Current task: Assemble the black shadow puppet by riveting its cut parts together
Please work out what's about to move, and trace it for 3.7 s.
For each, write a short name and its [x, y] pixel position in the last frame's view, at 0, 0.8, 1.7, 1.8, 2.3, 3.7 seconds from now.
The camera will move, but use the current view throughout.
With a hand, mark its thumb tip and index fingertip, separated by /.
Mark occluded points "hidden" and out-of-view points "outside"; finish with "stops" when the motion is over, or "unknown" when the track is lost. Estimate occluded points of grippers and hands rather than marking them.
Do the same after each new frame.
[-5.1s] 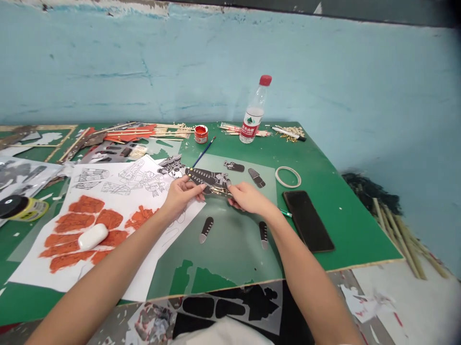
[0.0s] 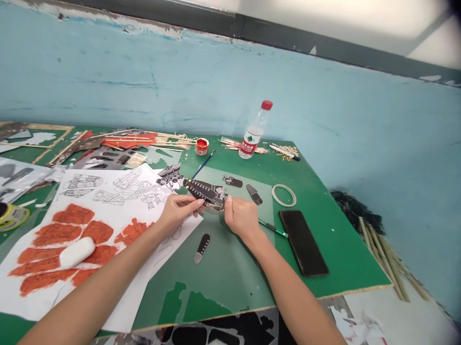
left hand: [205, 201]/[203, 211] [205, 199]/[205, 205] [206, 196]/[207, 201] [206, 196]/[207, 202] [206, 196]/[206, 202] [205, 197]/[204, 205]

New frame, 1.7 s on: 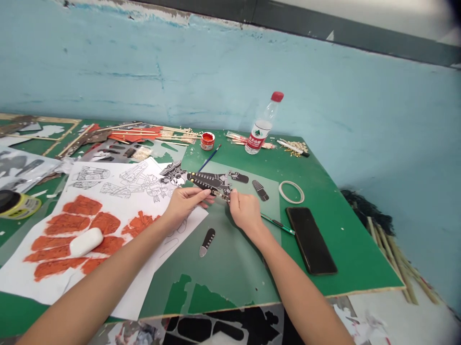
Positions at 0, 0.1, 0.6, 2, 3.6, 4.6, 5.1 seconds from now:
black shadow puppet figure: [204, 180] [204, 180] [205, 180] [204, 177] [184, 195] [174, 203] [164, 188]
metal punch pliers: [225, 196] [225, 195] [225, 195] [225, 196] [223, 194] [198, 208] [189, 206]
right hand: [232, 190]/[232, 209] [232, 190]/[232, 209] [232, 191]/[232, 209] [234, 191]/[233, 206] [232, 191]/[227, 205] [206, 205]/[199, 212] unknown

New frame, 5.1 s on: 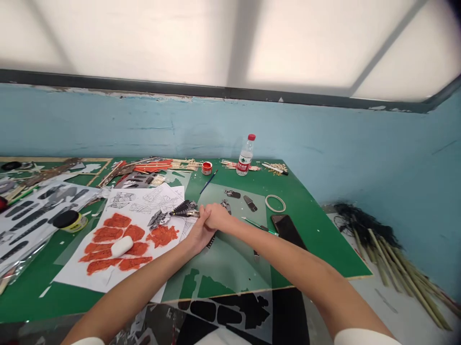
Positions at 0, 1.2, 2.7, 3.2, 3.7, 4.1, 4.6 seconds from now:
black shadow puppet figure: [179, 202] [173, 203] [184, 211] [190, 201] [199, 203] [197, 203] [195, 199]
metal punch pliers: [196, 215] hidden [193, 217] [216, 204] [221, 212] [219, 212] [233, 214]
left hand: [210, 207]/[215, 205] [197, 203]/[212, 205] [210, 210]/[216, 206] [198, 200]/[211, 205] [209, 205]/[216, 206] [203, 202]/[208, 203] [200, 200]/[205, 199]

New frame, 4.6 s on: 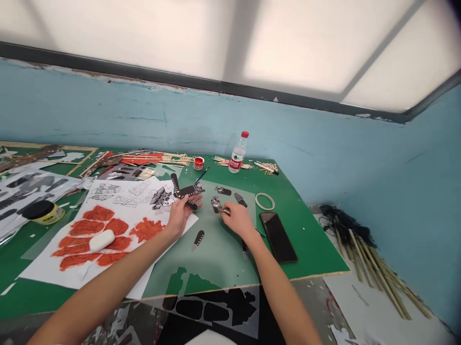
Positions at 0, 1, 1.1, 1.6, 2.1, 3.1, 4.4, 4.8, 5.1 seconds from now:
black shadow puppet figure: [185, 193] [209, 215] [209, 212] [213, 198] [203, 203] [196, 203] stops
metal punch pliers: [223, 210] [235, 201] [232, 200] [234, 200] [224, 207] [221, 212] stops
left hand: [190, 194]/[195, 194] [208, 220]/[207, 229] [209, 215]/[209, 224] [192, 195]/[205, 193] [211, 208]/[210, 215] [207, 206]/[203, 208] stops
right hand: [222, 210]/[224, 214] [222, 205]/[227, 210] [221, 208]/[225, 210] [221, 204]/[223, 208] [213, 211]/[217, 216] [223, 206]/[223, 226] stops

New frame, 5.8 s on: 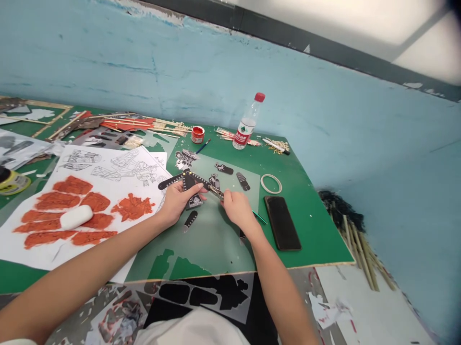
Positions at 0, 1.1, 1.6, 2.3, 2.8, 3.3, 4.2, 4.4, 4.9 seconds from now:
left hand: [204, 184]/[202, 188] [204, 185]/[202, 190] [203, 186]/[202, 193] [203, 186]/[202, 193] [203, 185]/[202, 191] [203, 185]/[202, 191] [203, 185]/[201, 191] [203, 186]/[201, 191] [198, 186]/[202, 178]

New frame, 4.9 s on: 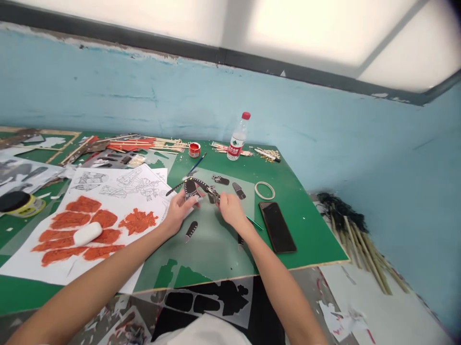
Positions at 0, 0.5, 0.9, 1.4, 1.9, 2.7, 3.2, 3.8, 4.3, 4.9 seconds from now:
black shadow puppet figure: [191, 188] [150, 191] [148, 194] [148, 194] [148, 197] [150, 197] [148, 200] [178, 197] [195, 207] [194, 210]
metal punch pliers: [215, 196] [175, 190] [170, 192] [171, 193] [171, 195] [170, 196] [169, 195] [199, 193] [230, 220] [229, 209]
left hand: [196, 197]/[200, 189] [197, 196]/[199, 191] [189, 189]/[195, 185] [187, 189]/[196, 185] [188, 188]/[194, 187] [186, 187]/[200, 184] [187, 189]/[195, 184] [206, 218]/[220, 225] [204, 221]/[212, 207] [205, 220]/[211, 215]

